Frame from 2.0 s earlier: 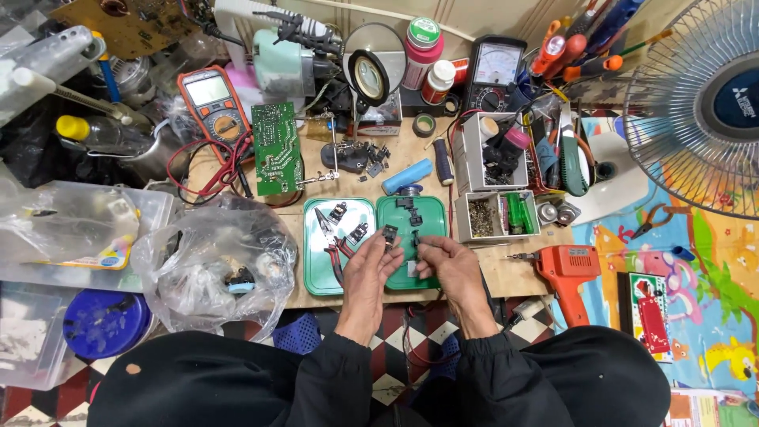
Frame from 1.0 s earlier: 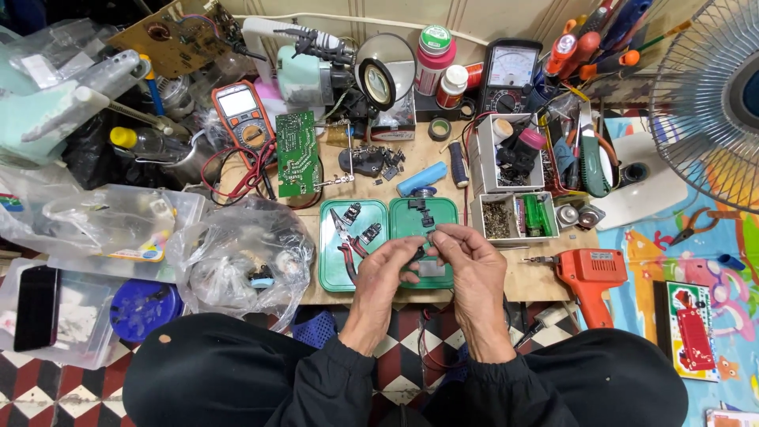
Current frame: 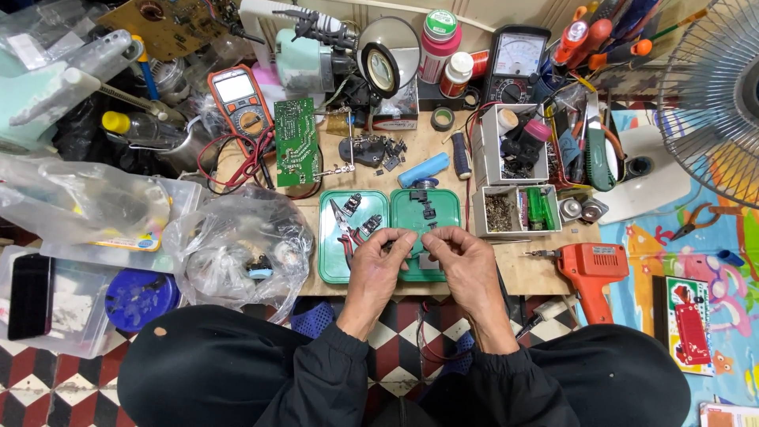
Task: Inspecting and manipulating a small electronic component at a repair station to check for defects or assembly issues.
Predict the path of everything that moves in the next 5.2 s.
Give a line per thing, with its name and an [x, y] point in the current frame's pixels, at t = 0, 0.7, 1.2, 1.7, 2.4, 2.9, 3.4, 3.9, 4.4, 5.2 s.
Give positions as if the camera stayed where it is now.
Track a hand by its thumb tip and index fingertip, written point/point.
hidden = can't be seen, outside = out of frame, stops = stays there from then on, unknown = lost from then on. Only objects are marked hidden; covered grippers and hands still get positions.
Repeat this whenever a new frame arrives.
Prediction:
left hand: [414, 238]/[414, 237] [414, 245]/[408, 214] [419, 247]/[417, 226] [415, 245]/[415, 227] [414, 247]/[415, 228] [411, 250]/[412, 232] [415, 255]/[417, 236] [416, 254]/[414, 242] [411, 248]/[410, 245] [402, 244]/[400, 241]
right hand: [427, 239]/[425, 241] [434, 237]/[434, 237] [432, 239]/[430, 241] [434, 240]/[432, 243] [432, 241]/[429, 244] [428, 244]/[426, 247] [429, 247]/[426, 253] [430, 245]/[427, 248] [424, 245]/[419, 248] [463, 223]/[455, 221]

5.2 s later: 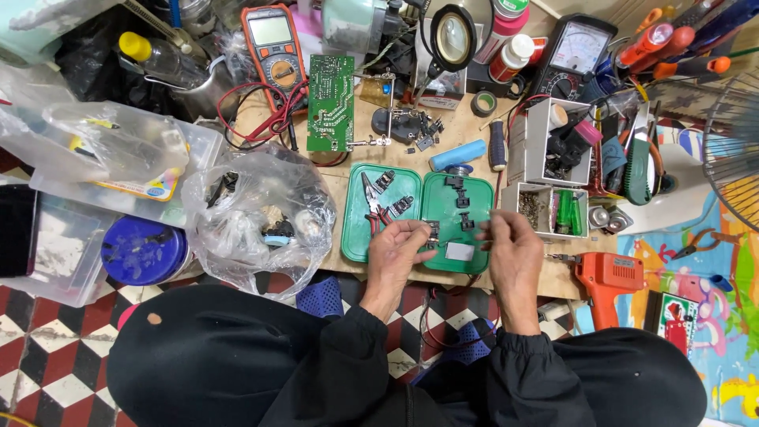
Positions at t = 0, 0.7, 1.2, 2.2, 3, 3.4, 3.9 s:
small black switch body with metal contacts: [432, 234] [426, 232] [430, 234] [434, 233] [444, 236] stops
small black plastic switch cover: [466, 222] [473, 222] [477, 225] [470, 230] [451, 234] stops
left hand: [431, 230]/[426, 226] [424, 229]/[419, 224] [429, 230]/[425, 225] [432, 230]/[426, 226] [441, 237]/[437, 230] [445, 239]/[442, 231] [445, 238]/[443, 233]
right hand: [498, 217]/[488, 213] [467, 229]/[473, 223] [487, 227]/[480, 218] [478, 239]/[469, 223] [447, 244]/[456, 229] [447, 246]/[457, 232] [449, 247]/[457, 236]

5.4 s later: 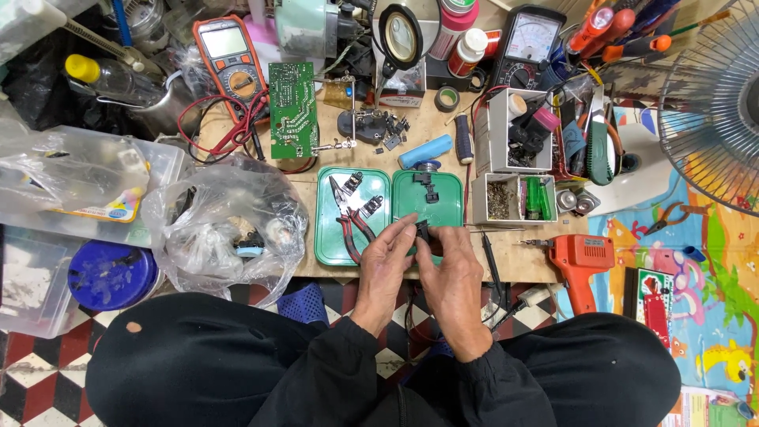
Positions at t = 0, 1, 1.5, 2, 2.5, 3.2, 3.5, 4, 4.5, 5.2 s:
small black switch body with metal contacts: [421, 231] [418, 225] [436, 232] [445, 245] [443, 251] [440, 254] [438, 256] stops
small black plastic switch cover: [425, 230] [422, 224] [439, 231] [446, 244] [444, 250] [442, 253] [439, 255] stops
left hand: [412, 230]/[415, 215] [415, 225]/[415, 207] [428, 241]/[426, 219] [445, 260]/[443, 233] [446, 264]/[443, 244] [449, 269]/[444, 245] [449, 271]/[444, 248] [439, 267]/[434, 246] [443, 267]/[434, 246] [446, 270]/[438, 252]
right hand: [420, 242]/[428, 231] [421, 241]/[433, 223] [438, 249]/[442, 223] [457, 258]/[456, 225] [458, 248]/[447, 225] [461, 250]/[449, 239] [455, 249]/[448, 240] [447, 258]/[445, 243] [452, 252]/[443, 244] [454, 254]/[447, 248]

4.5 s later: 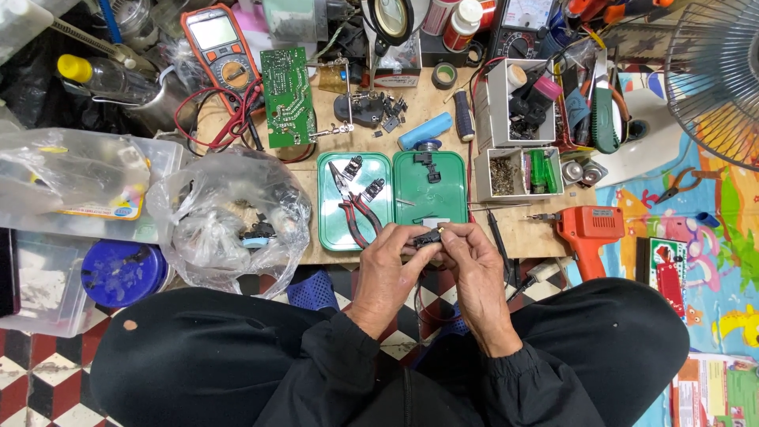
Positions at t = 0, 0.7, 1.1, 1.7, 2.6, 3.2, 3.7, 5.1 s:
left hand: [438, 249]/[428, 228] [441, 252]/[433, 234] [444, 254]/[438, 236] [441, 254]/[443, 232] [427, 241]/[432, 235] [420, 233]/[423, 238] [423, 236]/[429, 239] [417, 235]/[422, 238]
right hand: [447, 233]/[439, 225] [450, 235]/[444, 230] [451, 236]/[442, 227] [453, 241]/[448, 227] [450, 229]/[438, 221] [445, 224]/[439, 227] [445, 218]/[435, 209] [437, 223]/[435, 210]

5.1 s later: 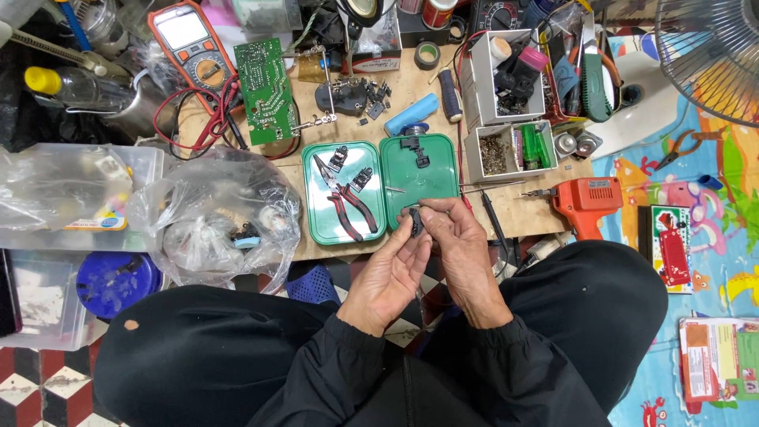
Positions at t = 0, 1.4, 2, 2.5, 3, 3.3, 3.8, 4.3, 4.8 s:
small black switch body with metal contacts: [416, 222] [416, 230] [419, 226] [421, 226] [404, 229] [403, 238] [407, 239] stops
small black plastic switch cover: [417, 221] [418, 230] [420, 225] [422, 225] [405, 228] [404, 237] [408, 238] stops
left hand: [405, 221]/[411, 224] [405, 221]/[409, 232] [408, 221]/[415, 235] [411, 222]/[415, 235] [416, 240]/[406, 217] [405, 255]/[392, 223] [411, 253]/[403, 231] [410, 252]/[400, 233] [403, 259]/[406, 233]
right hand: [421, 208]/[418, 195] [416, 210]/[413, 208] [427, 206]/[414, 209] [425, 204]/[413, 205] [425, 228]/[417, 206] [423, 243]/[413, 221] [425, 242]/[418, 223] [418, 247]/[424, 229] [418, 247]/[425, 241]

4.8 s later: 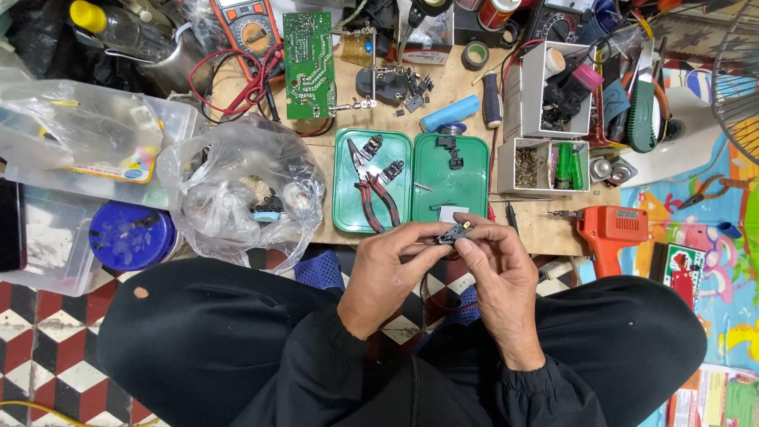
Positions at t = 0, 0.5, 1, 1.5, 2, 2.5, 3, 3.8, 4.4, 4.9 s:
small black switch body with metal contacts: [453, 234] [453, 241] [455, 242] [454, 241] [457, 237] [454, 237] [462, 234] [467, 233] [469, 237] [470, 240]
small black plastic switch cover: [454, 232] [454, 240] [456, 241] [455, 240] [458, 236] [455, 236] [463, 233] [468, 232] [470, 236] [472, 239]
left hand: [444, 252]/[452, 226] [442, 261]/[443, 242] [442, 258]/[437, 242] [445, 262]/[441, 221] [443, 253]/[447, 234] [445, 254]/[450, 229] [452, 255]/[457, 227] [453, 255]/[455, 232] [456, 256]/[457, 233] [457, 263]/[457, 237]
right hand: [459, 241]/[467, 236] [457, 262]/[473, 228] [455, 261]/[462, 230] [457, 259]/[462, 225] [463, 253]/[465, 228] [468, 248]/[468, 234] [471, 251]/[475, 241] [474, 251]/[478, 238] [475, 258]/[480, 240] [478, 261]/[484, 245]

